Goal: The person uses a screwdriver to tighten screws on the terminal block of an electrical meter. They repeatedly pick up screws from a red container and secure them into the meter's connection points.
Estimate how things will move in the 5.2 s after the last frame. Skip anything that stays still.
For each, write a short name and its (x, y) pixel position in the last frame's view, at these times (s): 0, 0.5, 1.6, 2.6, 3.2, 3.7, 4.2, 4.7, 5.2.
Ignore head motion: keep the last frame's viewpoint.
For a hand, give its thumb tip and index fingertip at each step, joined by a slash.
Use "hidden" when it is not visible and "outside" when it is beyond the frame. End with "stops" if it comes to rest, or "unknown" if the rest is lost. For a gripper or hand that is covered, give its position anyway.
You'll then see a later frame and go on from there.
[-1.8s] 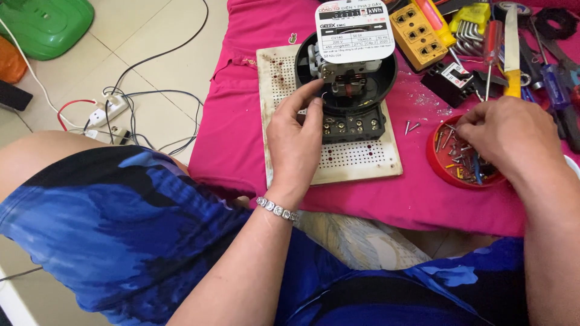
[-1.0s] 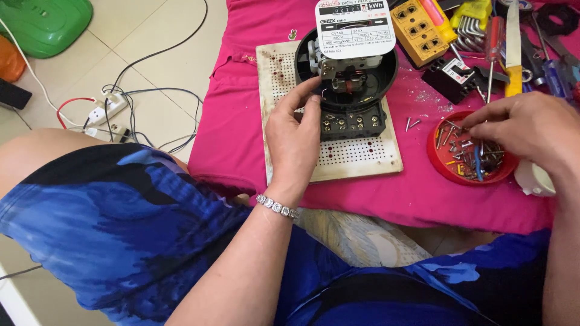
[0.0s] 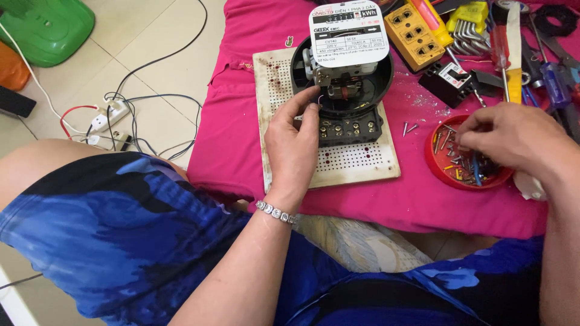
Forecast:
small metal screw: (457, 141) (397, 117) (382, 117) (383, 115) (384, 116) (384, 115) (388, 120) hidden hidden
left hand: (312, 110)/(316, 91) (300, 112)/(303, 94) (301, 113)/(305, 95) (301, 113)/(306, 94) (316, 117)/(310, 92) (314, 117)/(310, 92) (315, 119)/(311, 91) (315, 119)/(311, 91) (391, 157)/(395, 146)
right hand: (467, 141)/(467, 140) (404, 114)/(397, 108) (392, 122)/(387, 112) (391, 123)/(393, 114) (394, 125)/(388, 113) (393, 123)/(389, 113) (399, 127)/(394, 115) (394, 126)/(391, 110) (391, 127)/(393, 116)

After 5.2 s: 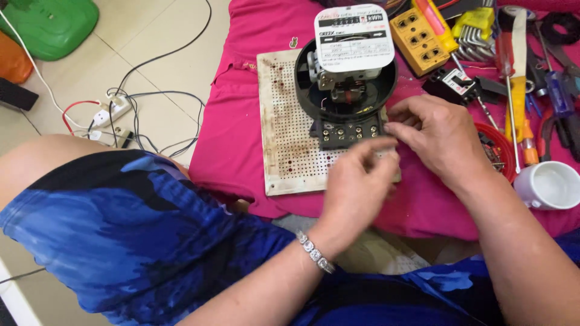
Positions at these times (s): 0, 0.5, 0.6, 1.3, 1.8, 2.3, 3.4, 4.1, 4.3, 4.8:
long screwdriver with translucent red handle: (511, 91) (511, 91) (511, 91) (511, 91) outside (511, 14) (457, 39) (433, 45) (428, 48) (421, 42)
left hand: (392, 159)/(396, 148) (415, 163)/(412, 156) (407, 136)/(399, 135) (381, 122)/(379, 119) (379, 121)/(376, 121) (385, 126)/(378, 123) (388, 133)/(380, 109) (388, 115)/(379, 110) (385, 119)/(378, 114) (387, 111)/(386, 105)
right hand: (393, 130)/(394, 118) (406, 119)/(405, 112) (412, 116)/(410, 108) (498, 107)/(528, 105) (511, 18)/(509, 16) (461, 59)/(464, 51) (425, 77)/(427, 67) (406, 81)/(415, 72) (404, 93)/(397, 77) (396, 88)/(402, 88)

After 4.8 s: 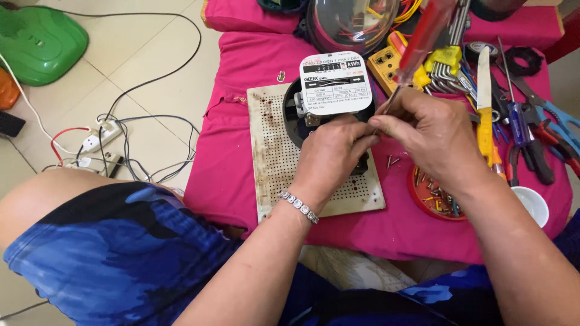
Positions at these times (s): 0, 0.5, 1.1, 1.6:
right hand: (380, 121)/(384, 121) (386, 123)/(378, 106) (381, 124)/(387, 121) (381, 123)/(386, 120)

